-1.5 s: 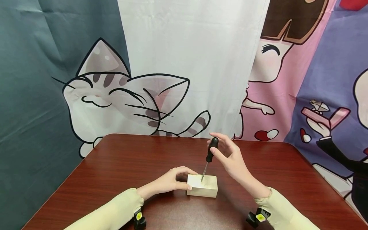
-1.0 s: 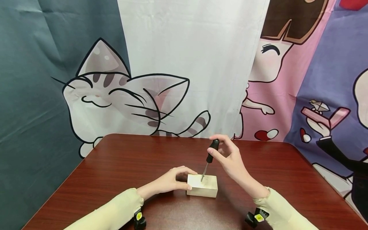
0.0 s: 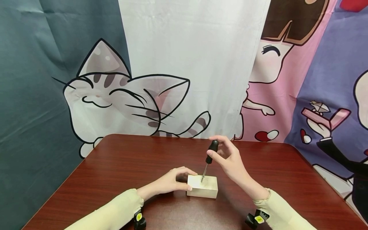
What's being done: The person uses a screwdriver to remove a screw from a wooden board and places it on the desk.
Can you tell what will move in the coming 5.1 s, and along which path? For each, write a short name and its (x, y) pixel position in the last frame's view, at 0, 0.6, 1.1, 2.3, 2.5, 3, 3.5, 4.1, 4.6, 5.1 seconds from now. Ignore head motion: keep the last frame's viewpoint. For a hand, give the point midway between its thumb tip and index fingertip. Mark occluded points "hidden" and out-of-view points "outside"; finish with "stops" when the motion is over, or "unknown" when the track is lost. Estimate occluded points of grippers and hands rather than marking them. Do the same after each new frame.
black-handled screwdriver: (209, 158) (210, 159) (209, 157) (210, 158) (211, 156) (210, 157) (210, 156) (212, 156) (216, 155) (225, 152)
right hand: (209, 146) (208, 147) (210, 143) (209, 144) (213, 141) (210, 143) (212, 142) (214, 143) (221, 145) (237, 151)

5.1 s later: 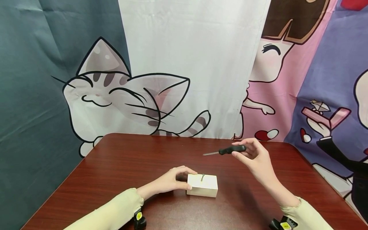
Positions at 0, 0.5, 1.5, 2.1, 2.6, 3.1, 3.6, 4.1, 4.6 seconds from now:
black-handled screwdriver: (225, 151) (239, 153) (246, 168) (248, 177) (245, 184) stops
left hand: (195, 182) (195, 182) (195, 182) (195, 182) (195, 182) (196, 178) (203, 176) (204, 181) (204, 180)
right hand: (237, 150) (249, 151) (258, 172) (257, 181) (251, 188) (251, 191) stops

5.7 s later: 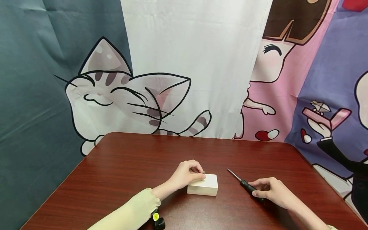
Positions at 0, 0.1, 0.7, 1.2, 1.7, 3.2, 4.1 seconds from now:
small metal screw: (204, 174) (204, 174) (203, 175) (197, 172) (188, 169) (157, 169) (152, 170)
left hand: (204, 177) (204, 177) (204, 177) (199, 174) (190, 171) (156, 171) (150, 171)

